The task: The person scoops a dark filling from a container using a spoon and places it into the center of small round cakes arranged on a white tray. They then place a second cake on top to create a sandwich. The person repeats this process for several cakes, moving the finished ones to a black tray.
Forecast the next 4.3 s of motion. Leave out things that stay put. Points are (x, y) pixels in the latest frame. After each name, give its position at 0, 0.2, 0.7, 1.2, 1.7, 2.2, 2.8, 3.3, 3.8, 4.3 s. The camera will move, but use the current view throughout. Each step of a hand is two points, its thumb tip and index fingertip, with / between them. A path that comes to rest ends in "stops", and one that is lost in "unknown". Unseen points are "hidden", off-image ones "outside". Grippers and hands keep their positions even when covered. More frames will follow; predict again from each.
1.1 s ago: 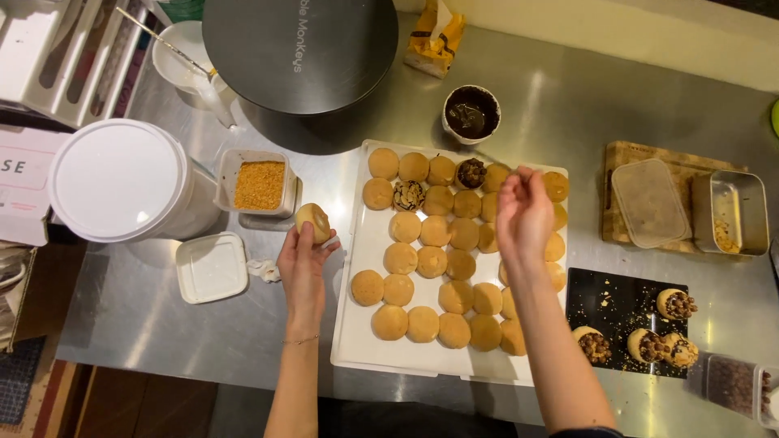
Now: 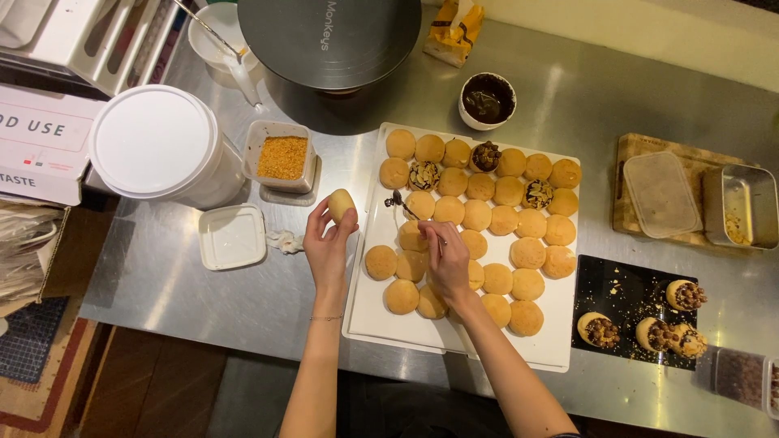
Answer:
small plain round cake: (341, 204) (337, 201) (380, 203) (390, 203) stops
small metal spoon: (414, 215) (436, 209) (439, 208) (481, 183) (396, 249) (399, 253) (408, 251) (516, 126) stops
left hand: (354, 211)/(330, 198) (352, 209)/(329, 197) (392, 218)/(371, 188) (387, 225)/(374, 188) (356, 231)/(348, 215) (350, 255)/(344, 242) (349, 253)/(343, 240) (330, 247)/(329, 236) (363, 245)/(359, 233) (435, 310)/(430, 299)
right hand: (430, 229)/(418, 227) (472, 217)/(452, 214) (467, 231)/(462, 226) (535, 208)/(517, 202) (411, 267)/(405, 266) (411, 268)/(404, 266) (424, 265)/(414, 264) (567, 154)/(550, 151) (636, 205)/(631, 198) (649, 296)/(689, 278)

